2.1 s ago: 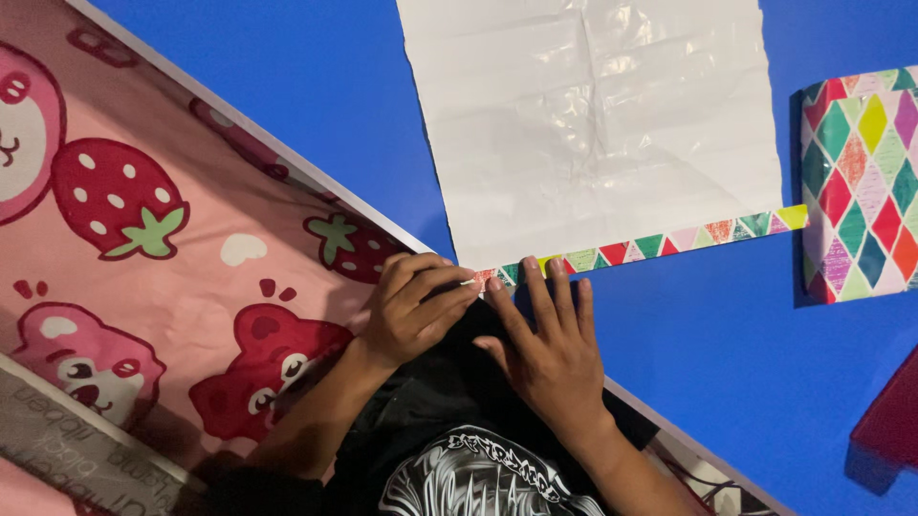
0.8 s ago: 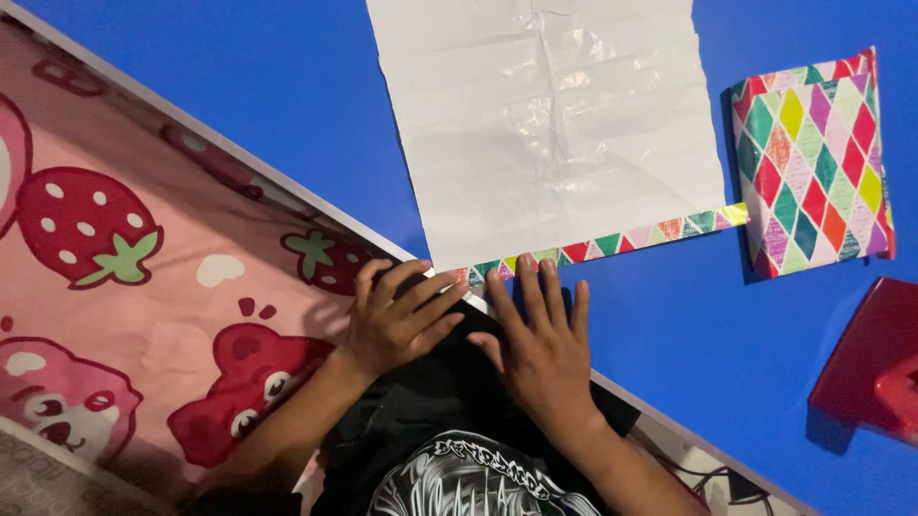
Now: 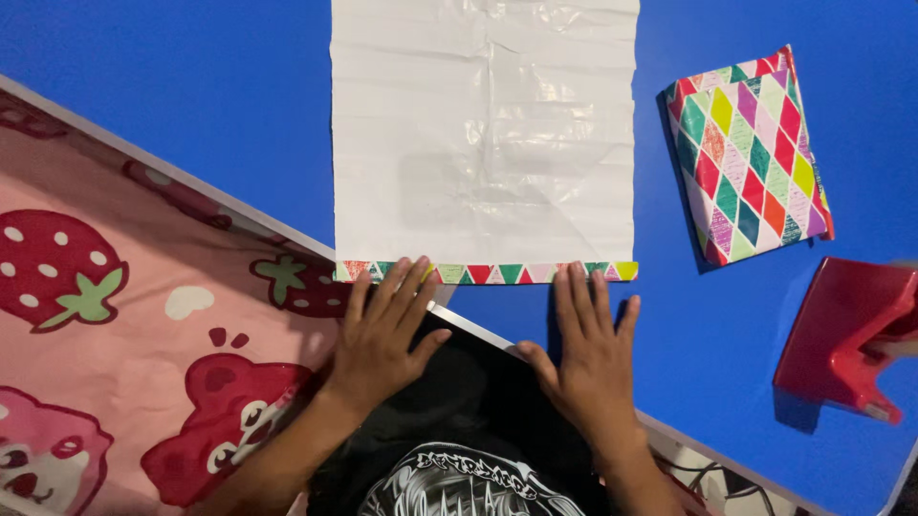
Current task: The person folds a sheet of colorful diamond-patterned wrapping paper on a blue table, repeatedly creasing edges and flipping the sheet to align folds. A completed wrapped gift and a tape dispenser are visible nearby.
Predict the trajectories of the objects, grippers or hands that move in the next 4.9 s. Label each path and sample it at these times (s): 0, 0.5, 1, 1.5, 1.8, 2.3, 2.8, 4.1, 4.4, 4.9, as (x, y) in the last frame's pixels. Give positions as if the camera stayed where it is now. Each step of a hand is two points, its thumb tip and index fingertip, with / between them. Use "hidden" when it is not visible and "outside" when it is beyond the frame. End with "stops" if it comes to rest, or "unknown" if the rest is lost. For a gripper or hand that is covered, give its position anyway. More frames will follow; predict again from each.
diamond-patterned wrapping paper sheet: (485, 107) (485, 108) (445, 158) (583, 147) (557, 152) (564, 159) (572, 155) (560, 147) (553, 142) (539, 139)
left hand: (448, 330)/(433, 274) (351, 293)/(323, 273) (349, 296)/(358, 287) (593, 347)/(633, 316) (549, 355)/(579, 334) (473, 347)/(496, 329) (459, 314)/(434, 301) (525, 358)/(556, 330) (512, 342)/(540, 321) (514, 339)/(523, 319)
right hand: (522, 343)/(566, 275) (556, 339)/(597, 291) (482, 387)/(493, 343) (452, 421)/(451, 382) (585, 381)/(601, 360) (595, 365)/(599, 348) (605, 350)/(613, 337) (523, 364)/(563, 299) (561, 376)/(614, 325) (588, 370)/(619, 328)

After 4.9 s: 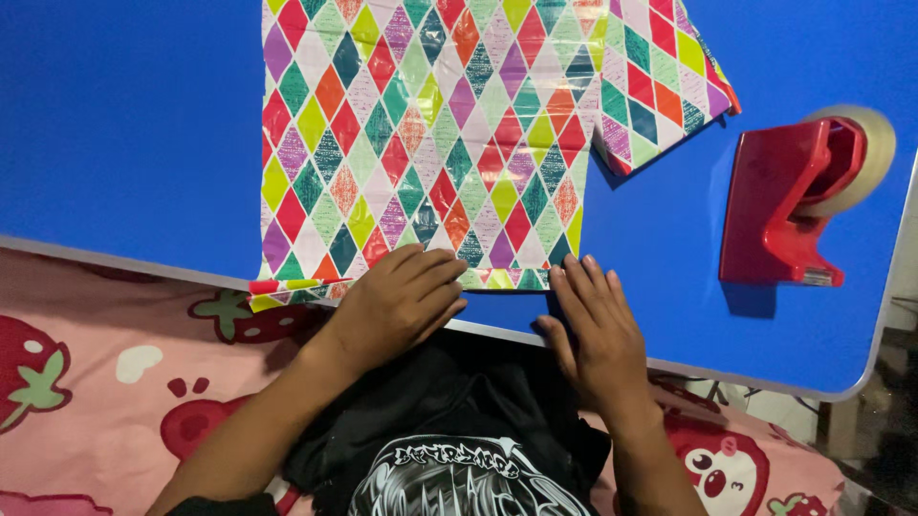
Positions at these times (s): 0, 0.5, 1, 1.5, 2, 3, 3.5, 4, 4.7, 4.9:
diamond-patterned wrapping paper sheet: (427, 103) (431, 98) (428, 96) (431, 105) (432, 106) (427, 116) stops
left hand: (458, 306)/(461, 284) (475, 295)/(504, 271) (482, 302)/(506, 275) (501, 324)/(508, 282) (494, 335)/(516, 281) (496, 334)/(511, 281) (487, 336)/(510, 280) (488, 334)/(510, 282) (485, 319)/(504, 285) (476, 309)/(498, 287)
right hand: (541, 317)/(558, 268) (567, 294)/(557, 268) (565, 299)/(557, 269) (524, 336)/(553, 283) (526, 342)/(556, 286) (535, 339)/(565, 284) (535, 342)/(557, 285) (526, 344)/(563, 284) (517, 338)/(560, 284) (549, 327)/(569, 278)

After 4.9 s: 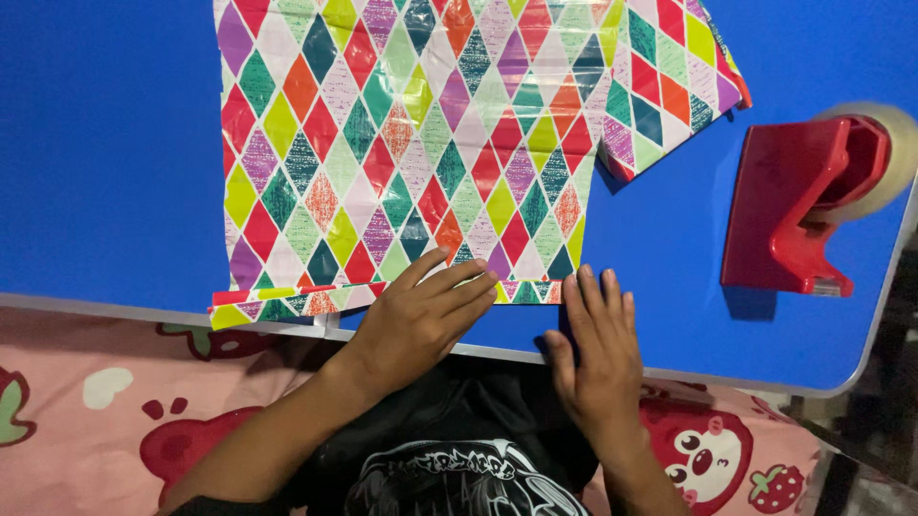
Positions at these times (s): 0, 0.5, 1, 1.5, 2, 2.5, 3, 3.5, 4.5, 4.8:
diamond-patterned wrapping paper sheet: (410, 107) (417, 106) (429, 103) (403, 132) (409, 127) (384, 120) (312, 142) (292, 180) (316, 195) (326, 235)
left hand: (471, 314)/(494, 290) (478, 319)/(496, 295) (460, 336)/(482, 287) (470, 348)/(490, 314) (459, 342)/(485, 315) (459, 331)/(474, 298) (428, 332)/(457, 286) (460, 346)/(470, 309) (479, 349)/(489, 260) (507, 348)/(509, 252)
right hand: (547, 328)/(569, 278) (536, 314)/(535, 287) (489, 357)/(520, 294) (501, 355)/(535, 293) (492, 359)/(515, 302) (504, 335)/(521, 276) (490, 289)/(505, 222) (503, 261)/(505, 232) (497, 301)/(514, 252) (508, 303)/(521, 259)

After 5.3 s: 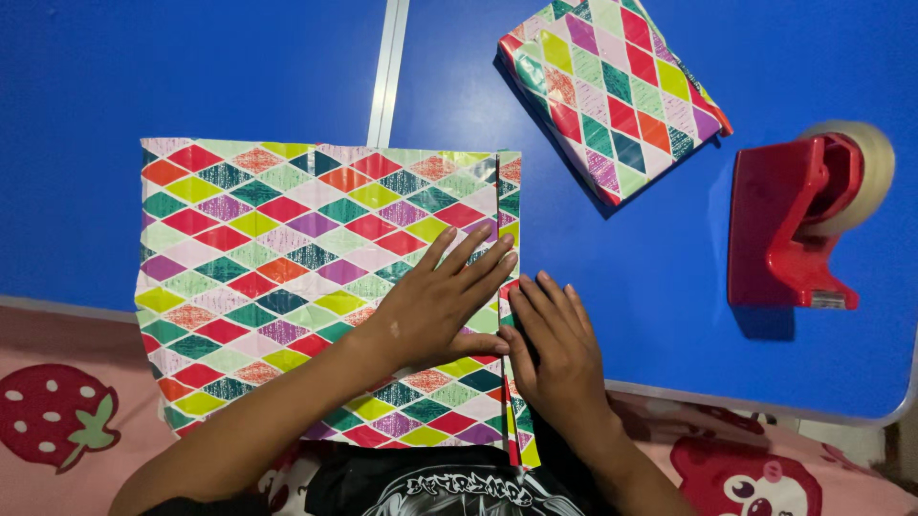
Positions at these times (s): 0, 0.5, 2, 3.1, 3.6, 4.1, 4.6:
diamond-patterned wrapping paper sheet: (333, 294) (335, 285) (338, 281) (332, 280) (327, 274) (319, 273) (326, 277)
left hand: (511, 353)/(512, 254) (510, 318)/(520, 253) (512, 321)/(517, 242) (510, 325)/(515, 234) (510, 329)/(509, 236) (507, 334)/(509, 241) (506, 341)/(507, 237)
right hand: (508, 329)/(515, 290) (507, 338)/(521, 298) (507, 336)/(514, 293) (512, 312)/(516, 258) (512, 277)/(515, 215) (496, 259)/(515, 178) (517, 276)/(521, 219)

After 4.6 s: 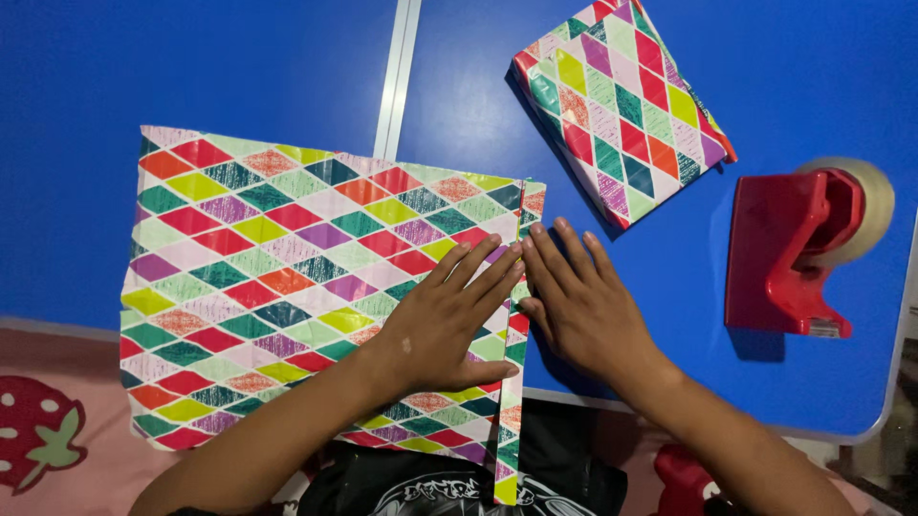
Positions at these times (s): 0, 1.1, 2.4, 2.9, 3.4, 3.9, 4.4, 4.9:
diamond-patterned wrapping paper sheet: (330, 304) (332, 316) (310, 245) stops
left hand: (516, 368)/(516, 264) (519, 375)/(524, 276) (498, 299)/(502, 181) (507, 256)/(502, 179) (507, 258)/(502, 180) (511, 266)/(502, 183) (505, 337)/(497, 216) (500, 290)/(503, 231)
right hand: (524, 301)/(528, 244) (526, 373)/(522, 316) (504, 339)/(502, 289) (501, 353)/(498, 306) (498, 377)/(497, 325) (495, 411)/(497, 351) (494, 408)/(501, 364) (492, 420)/(498, 373)

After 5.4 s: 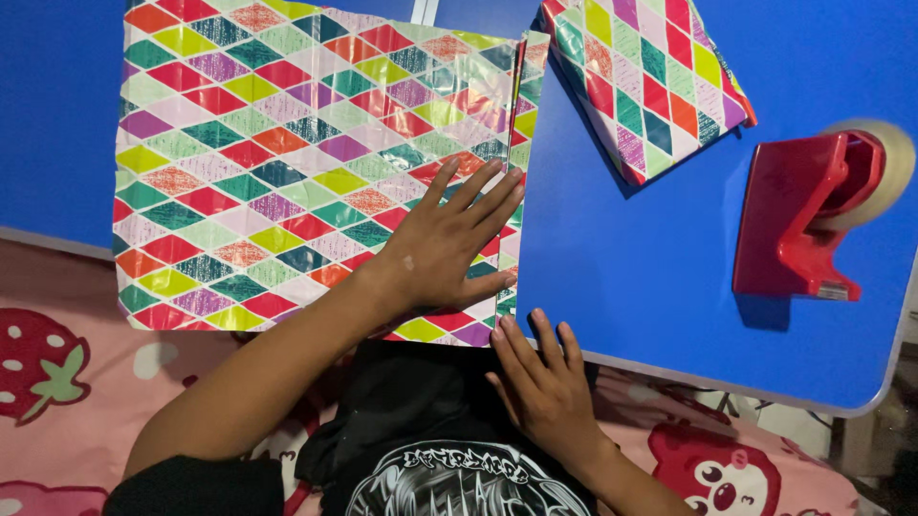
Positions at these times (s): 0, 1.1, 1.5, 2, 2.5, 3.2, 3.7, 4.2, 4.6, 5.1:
diamond-patterned wrapping paper sheet: (324, 172) (309, 146) (383, 117) (398, 115) (410, 111) (416, 118) (516, 41) (517, 122) (538, 110) (542, 101)
left hand: (516, 277)/(519, 186) (459, 337)/(469, 277) (385, 328)/(412, 282) (401, 322)/(411, 283) (389, 320)/(402, 274) (364, 297)/(305, 275) (539, 363)/(534, 282) (406, 326)/(453, 280) (444, 309)/(451, 262) (465, 279)/(470, 247)
right hand: (492, 373)/(497, 330) (509, 303)/(490, 265) (502, 267)/(491, 252) (496, 294)/(478, 261) (515, 325)/(539, 247) (502, 294)/(487, 254) (596, 233)/(578, 222) (525, 338)/(493, 318) (557, 313)/(566, 273) (559, 279)/(558, 255)

